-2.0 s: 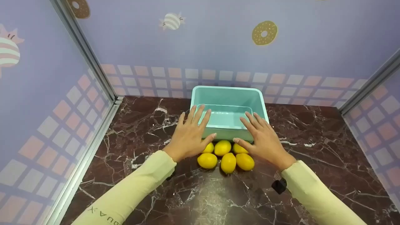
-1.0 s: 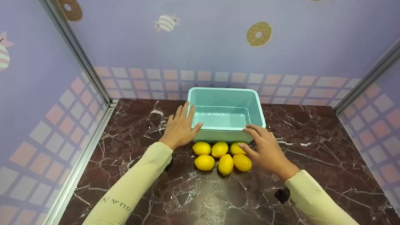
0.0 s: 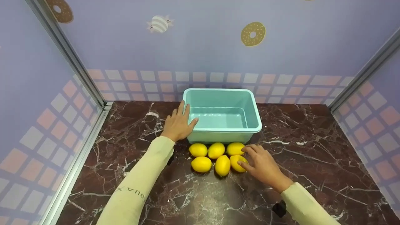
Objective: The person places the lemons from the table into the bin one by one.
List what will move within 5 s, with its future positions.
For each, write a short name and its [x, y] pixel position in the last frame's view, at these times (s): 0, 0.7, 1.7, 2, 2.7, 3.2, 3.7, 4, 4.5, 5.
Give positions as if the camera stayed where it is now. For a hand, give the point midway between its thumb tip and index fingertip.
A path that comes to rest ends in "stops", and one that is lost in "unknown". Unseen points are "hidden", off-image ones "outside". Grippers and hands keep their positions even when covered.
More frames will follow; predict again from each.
left hand: [191, 108] [195, 107] [194, 108] [190, 118] stops
right hand: [237, 154] [236, 159] [234, 160] [233, 160] [232, 161] [232, 161] [232, 160] [232, 161] [233, 159] [233, 158]

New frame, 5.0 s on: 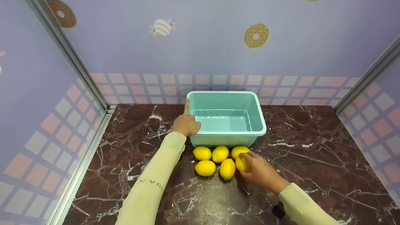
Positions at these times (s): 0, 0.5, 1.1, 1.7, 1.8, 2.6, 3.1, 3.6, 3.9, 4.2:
yellow lemon: [243, 163] [243, 162] [242, 159] [243, 157] [243, 156] [242, 153] [242, 152] [241, 151] stops
right hand: [238, 161] [237, 159] [236, 156] [236, 154] [236, 153] [236, 150] [236, 149] [235, 148] stops

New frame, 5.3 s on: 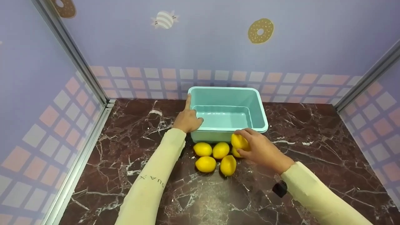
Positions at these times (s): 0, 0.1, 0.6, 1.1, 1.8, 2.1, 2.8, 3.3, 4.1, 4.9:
yellow lemon: [240, 142] [240, 141] [239, 138] [239, 133] [238, 130] [237, 128] [236, 123] [235, 121] [234, 117] [233, 115]
right hand: [233, 139] [233, 138] [233, 134] [232, 130] [231, 126] [230, 125] [229, 121] [229, 118] [227, 114] [227, 112]

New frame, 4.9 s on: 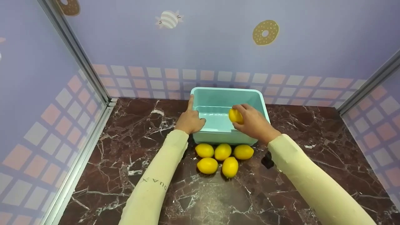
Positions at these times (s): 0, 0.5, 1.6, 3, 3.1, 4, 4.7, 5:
yellow lemon: [236, 116] [235, 114] [231, 112] [228, 108] [228, 108] [233, 118] stops
right hand: [230, 114] [228, 112] [225, 109] [223, 106] stops

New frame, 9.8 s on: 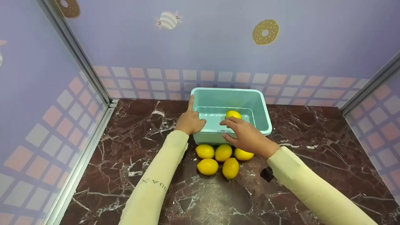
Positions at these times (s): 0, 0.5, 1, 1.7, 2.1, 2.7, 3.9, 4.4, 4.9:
right hand: [218, 128] [217, 130] [215, 133] [212, 137] [211, 139] [210, 141] [207, 149] [206, 151] [205, 154]

